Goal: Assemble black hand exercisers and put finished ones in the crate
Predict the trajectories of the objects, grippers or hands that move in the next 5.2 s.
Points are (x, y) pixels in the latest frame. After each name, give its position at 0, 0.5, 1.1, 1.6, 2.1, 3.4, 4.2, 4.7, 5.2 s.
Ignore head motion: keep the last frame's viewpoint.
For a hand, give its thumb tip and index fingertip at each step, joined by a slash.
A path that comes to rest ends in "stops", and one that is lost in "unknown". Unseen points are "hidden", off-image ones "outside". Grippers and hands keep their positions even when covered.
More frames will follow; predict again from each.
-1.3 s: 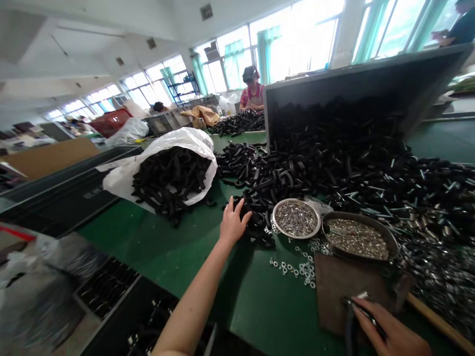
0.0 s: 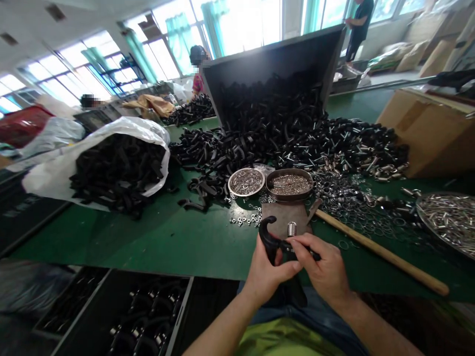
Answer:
black exerciser handle with spring: (294, 272) (289, 274) (285, 259) (291, 257) (287, 245) stops
left hand: (300, 264)/(278, 233) (290, 263)/(275, 242) (286, 255)/(264, 218) (290, 252)/(274, 220) (242, 194)/(243, 193) (237, 188)/(240, 187) (243, 187)/(245, 186) stops
right hand: (295, 242)/(289, 244) (283, 242)/(280, 248) (272, 233)/(276, 241) (276, 229)/(281, 235) (266, 186)/(264, 188) (248, 184)/(245, 184) (254, 174)/(255, 174) (261, 174)/(265, 175) (282, 199)/(279, 201)

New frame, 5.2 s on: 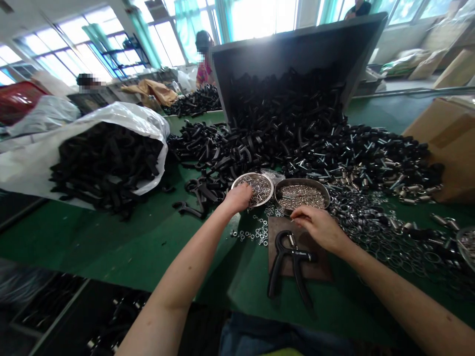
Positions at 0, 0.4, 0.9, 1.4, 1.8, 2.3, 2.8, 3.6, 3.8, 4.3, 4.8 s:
black hooked exerciser handle: (276, 265) (276, 265) (274, 270) (274, 271) (278, 248) (278, 266) (304, 267) (305, 276) stops
black exerciser handle with spring: (299, 275) (299, 275) (299, 275) (299, 274) (298, 277) (266, 250) (284, 257) (284, 269) (284, 269) (284, 269) (283, 274)
wooden-handled hammer: (403, 284) (403, 284) (407, 290) (389, 275) (375, 296) (413, 290) (419, 285) stops
left hand: (248, 198)/(252, 196) (261, 216)/(261, 217) (285, 249)/(287, 243) (292, 253)/(289, 251) (289, 265)/(277, 242) (286, 255)/(285, 248) (308, 286)/(301, 258) (302, 198)/(302, 197) (302, 199)/(303, 196) (283, 220)/(279, 222) (296, 253)/(295, 253)
right hand: (297, 219)/(292, 221) (295, 229)/(288, 226) (323, 241)/(319, 230) (343, 244)/(332, 227) (332, 270)/(317, 250) (358, 260)/(350, 245) (313, 204)/(313, 203) (317, 214)/(314, 214) (304, 232)/(302, 233) (297, 232)/(295, 235) (293, 234)/(293, 235)

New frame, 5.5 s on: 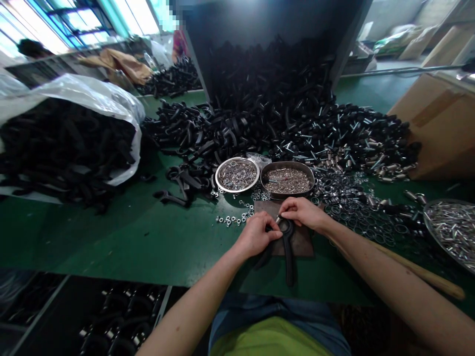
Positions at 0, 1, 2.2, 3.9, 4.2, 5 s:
black exerciser handle with spring: (266, 252) (267, 236) (266, 239) hidden hidden (157, 251)
wooden-handled hammer: (386, 253) (395, 249) (364, 277) (380, 259) stops
black curved exerciser handle: hidden hidden hidden hidden (205, 202) (225, 218)
silver coil spring: hidden hidden hidden hidden (354, 167) (329, 189)
left hand: (280, 234)/(278, 233) (271, 250)/(282, 233) (268, 249)/(268, 246) unknown
right hand: (281, 215)/(281, 215) (346, 232)/(351, 232) (323, 255)/(307, 236) (363, 225)/(354, 217) (355, 169)/(348, 171) (326, 189)/(321, 185)

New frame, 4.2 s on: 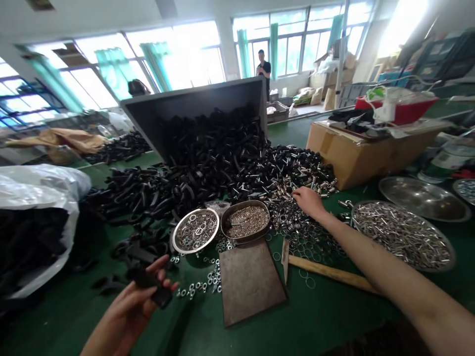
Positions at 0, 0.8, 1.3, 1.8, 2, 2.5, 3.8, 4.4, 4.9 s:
black curved exerciser handle: (151, 284) (186, 289) (190, 296) (211, 327) (222, 321) (245, 349) (250, 333) (230, 338) (233, 342)
silver coil spring: (294, 195) (273, 225) (249, 297) (240, 301) (243, 293) (246, 315) (256, 302) (222, 291) (216, 294)
left hand: (157, 286)/(159, 262) (179, 299)/(187, 293) (206, 298)/(205, 286) (230, 325)/(229, 318) (235, 318)/(236, 313) (265, 340)/(259, 325) (261, 327)/(266, 329) (219, 294)/(235, 310) (222, 302)/(227, 312)
right hand: (295, 197)/(292, 198) (269, 227)/(267, 222) (246, 307)/(245, 299) (237, 305)/(239, 297) (240, 299)/(240, 286) (247, 320)/(240, 315) (259, 314)/(253, 318) (333, 213)/(330, 216) (251, 322)/(231, 327)

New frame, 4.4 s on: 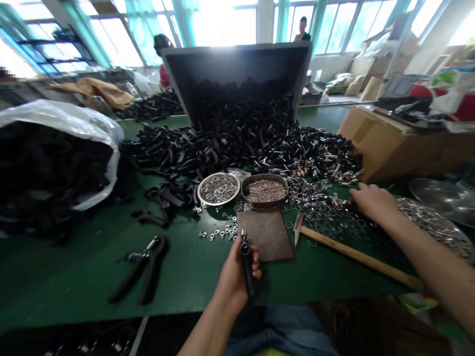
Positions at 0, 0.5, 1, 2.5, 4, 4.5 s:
black curved exerciser handle: (248, 267) (254, 268) (246, 267) (258, 238) stops
silver coil spring: (243, 234) (242, 233) (235, 235) (263, 224) hidden (264, 224)
left hand: (241, 236)/(254, 249) (246, 240)/(250, 246) (241, 245)/(244, 247) (268, 254)/(257, 233) (264, 252)/(256, 235) (265, 254)/(262, 226)
right hand: (356, 197)/(350, 199) (276, 252)/(259, 252) (256, 245)/(250, 245) (236, 189)/(234, 192) (258, 232)/(256, 235) (272, 195)/(271, 195)

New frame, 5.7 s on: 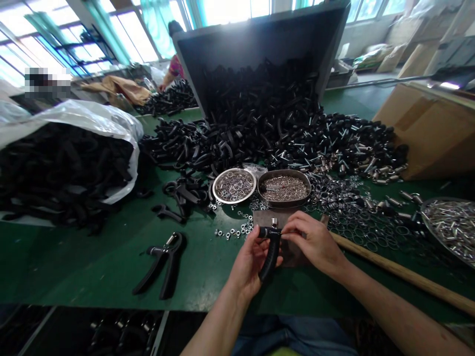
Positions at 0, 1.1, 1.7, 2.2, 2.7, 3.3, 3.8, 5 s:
wooden-handled hammer: (397, 272) (397, 260) (368, 261) (360, 272) (390, 279) (399, 284) stops
black curved exerciser handle: (272, 253) (272, 252) (272, 249) (272, 250) (271, 245) (312, 274) (305, 297) (300, 322)
silver coil spring: (275, 222) (285, 236) (286, 236) (286, 237) (283, 229) (297, 237) (296, 242) (288, 254)
black-knobbed adjustment screw: (263, 232) (281, 258) (281, 256) (281, 256) (287, 250) (297, 256) (306, 262) (299, 280)
black hooked exerciser handle: (168, 215) (168, 215) (168, 215) (168, 215) (168, 215) (170, 214) (259, 258) (266, 265)
left hand: (258, 226)/(273, 234) (285, 269)/(274, 242) (286, 269)/(274, 240) (287, 269)/(274, 241) (297, 263)/(274, 240) (170, 207)/(167, 208) (286, 281)/(272, 257) (302, 290)/(286, 265)
right hand: (285, 232)/(284, 237) (350, 246)/(357, 244) (335, 248)/(317, 237) (338, 252)/(321, 238) (324, 249)/(320, 231) (297, 249)/(294, 245) (307, 251)/(294, 252) (299, 277)/(287, 274)

